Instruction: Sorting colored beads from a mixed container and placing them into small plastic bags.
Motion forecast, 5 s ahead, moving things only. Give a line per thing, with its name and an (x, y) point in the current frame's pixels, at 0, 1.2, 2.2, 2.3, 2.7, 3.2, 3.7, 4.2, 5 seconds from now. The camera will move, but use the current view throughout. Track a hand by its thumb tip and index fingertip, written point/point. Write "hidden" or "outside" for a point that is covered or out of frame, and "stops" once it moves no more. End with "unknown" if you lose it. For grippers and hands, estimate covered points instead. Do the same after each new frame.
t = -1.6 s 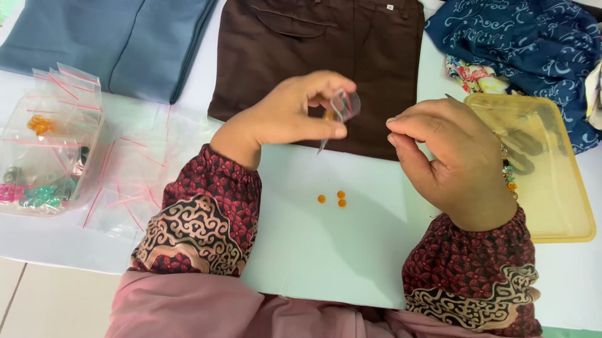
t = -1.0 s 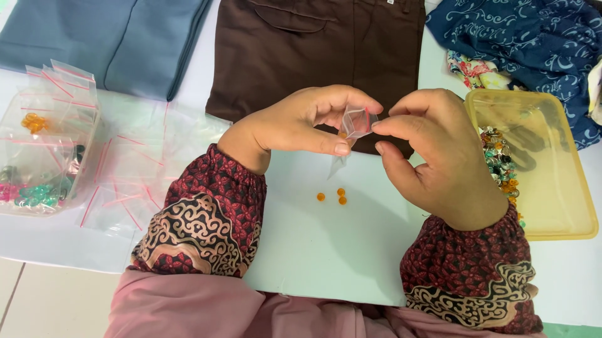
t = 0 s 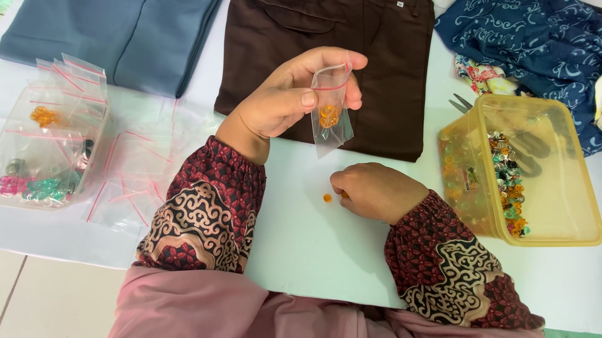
small clear zip bag with orange beads: (331, 108) (369, 145) (316, 159) (319, 165) (322, 173) (326, 164) (337, 148) stops
left hand: (315, 99)/(361, 63) (366, 169)/(393, 135) (330, 179)/(333, 136) (331, 183)/(338, 140) (331, 191)/(341, 150) (328, 180)/(336, 140) (321, 166)/(329, 141) (318, 173)/(326, 148) (314, 167)/(328, 147)
right hand: (343, 197)/(349, 199) (394, 138)/(386, 125) (355, 178)/(343, 176) (360, 173)/(357, 167) (325, 193)/(330, 178) (328, 174)/(328, 174) (362, 150)/(361, 149) (363, 147)/(362, 146) (366, 143)/(365, 143)

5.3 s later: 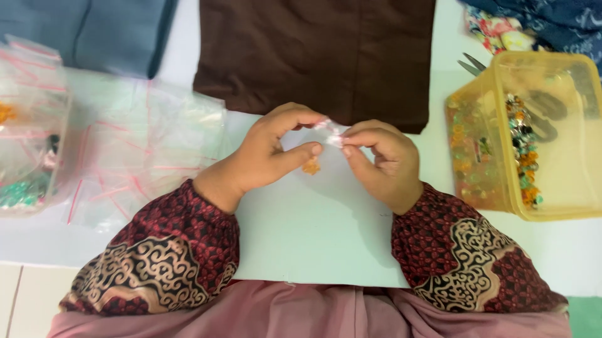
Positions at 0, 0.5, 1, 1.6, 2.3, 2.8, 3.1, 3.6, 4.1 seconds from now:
small clear zip bag with orange beads: (322, 144) (328, 142) (325, 132) (315, 137) (305, 152) outside outside outside outside
left hand: (321, 147)/(325, 120) (316, 134)/(325, 132) (326, 155)/(333, 134) (318, 138)/(325, 130) (306, 169)/(316, 139) outside (55, 172)/(35, 112) (10, 175)/(28, 156) (5, 177)/(15, 145)
right hand: (343, 146)/(343, 140) (346, 143)/(353, 127) (367, 126)/(368, 128) (351, 133)/(355, 131) (359, 137)/(355, 138) (43, 80)/(56, 83) outside outside outside

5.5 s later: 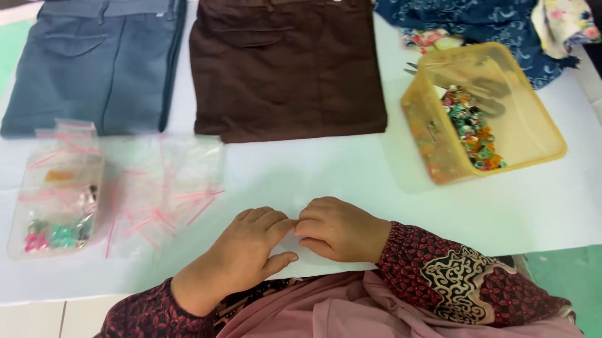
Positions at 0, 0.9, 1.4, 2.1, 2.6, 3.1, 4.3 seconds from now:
left hand: (294, 257)/(297, 228) (461, 95)/(439, 105) (464, 93)/(446, 101) (456, 86)/(481, 68) (456, 69)/(474, 67) (458, 72)/(474, 68) (456, 75)/(458, 74)
right hand: (300, 239)/(300, 238) (460, 92)/(445, 92) (452, 103)/(446, 103) (451, 80)/(459, 81) (461, 81)/(460, 50) (461, 69)/(480, 41) (466, 117)/(470, 122)

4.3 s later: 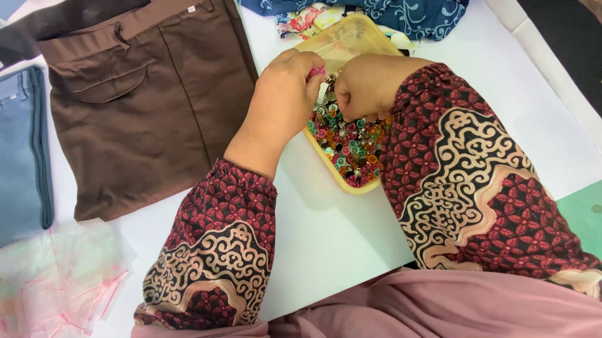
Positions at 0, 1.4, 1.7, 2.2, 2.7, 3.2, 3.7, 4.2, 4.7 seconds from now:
pink bead: (313, 72) (217, 206) (244, 216) (251, 219) (242, 223) stops
pink bead: (321, 71) (200, 216) (221, 222) hidden hidden hidden hidden hidden hidden
pink bead: hidden (223, 209) (237, 213) (240, 219) hidden hidden hidden hidden hidden
left hand: (317, 75)/(319, 72) (203, 217)/(202, 214) (224, 222)/(218, 221) (231, 234)/(224, 218) (222, 225)/(222, 212) (343, 81)/(363, 62) (323, 97)/(338, 93) (334, 95)/(340, 90) (330, 87)/(331, 79)
right hand: (348, 116)/(354, 120) (216, 214)/(217, 214) (228, 218)/(228, 217) (228, 220)/(234, 217) (237, 257)/(225, 249) (375, 134)/(363, 139) (355, 110)/(358, 115) (339, 89)/(345, 63) (343, 137)/(327, 146)

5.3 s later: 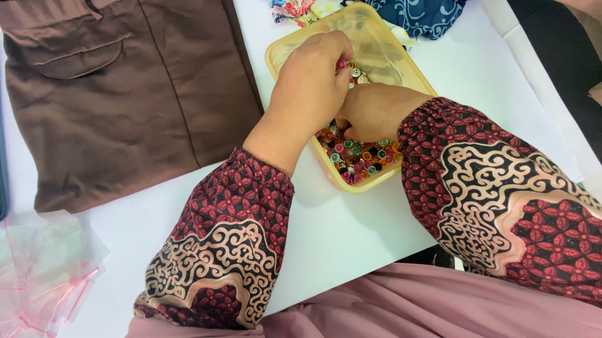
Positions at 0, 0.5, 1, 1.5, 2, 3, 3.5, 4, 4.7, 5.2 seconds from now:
pink bead: (342, 64) (337, 58) (175, 199) (207, 206) (207, 214) hidden hidden hidden hidden hidden
pink bead: hidden hidden (196, 205) (215, 202) (217, 210) hidden hidden hidden hidden hidden
left hand: (341, 71)/(344, 63) (336, 69)/(342, 62) (183, 202)/(180, 196) (202, 209)/(200, 208) (193, 215)/(204, 208) (324, 69)/(355, 59) (328, 73)/(351, 53) (331, 65)/(355, 52) (336, 63)/(356, 52) (328, 63)/(350, 55)
right hand: (350, 133)/(360, 134) (350, 83)/(359, 84) (202, 205)/(193, 203) (222, 199)/(220, 202) (226, 203)/(210, 210) (375, 81)/(364, 79) (373, 88)/(363, 86) (376, 125)/(368, 122) (378, 137)/(370, 134) (382, 130)/(373, 128)

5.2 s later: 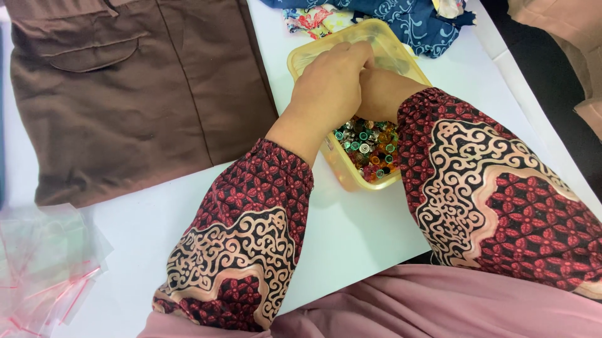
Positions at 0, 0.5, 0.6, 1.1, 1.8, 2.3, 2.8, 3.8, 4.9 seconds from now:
small bunch of pink beads: hidden hidden hidden hidden (354, 65) (349, 71) (337, 87) (296, 141) (224, 217)
pink bead: hidden hidden hidden hidden hidden hidden hidden (320, 120) (228, 203)
left hand: (342, 84)/(363, 78) (337, 82)/(365, 72) (336, 83)/(364, 71) (336, 78)/(363, 56) (350, 70)/(361, 61) (347, 75)/(357, 73) (342, 86)/(356, 87) (296, 137)/(306, 145) (204, 214)/(221, 203)
right hand: (382, 147)/(373, 145) (367, 84)/(357, 83) (361, 78)/(351, 78) (356, 71)/(346, 71) (356, 62)/(347, 57) (371, 78)/(368, 82) (366, 109)/(373, 111) (320, 119)/(335, 119) (238, 195)/(227, 199)

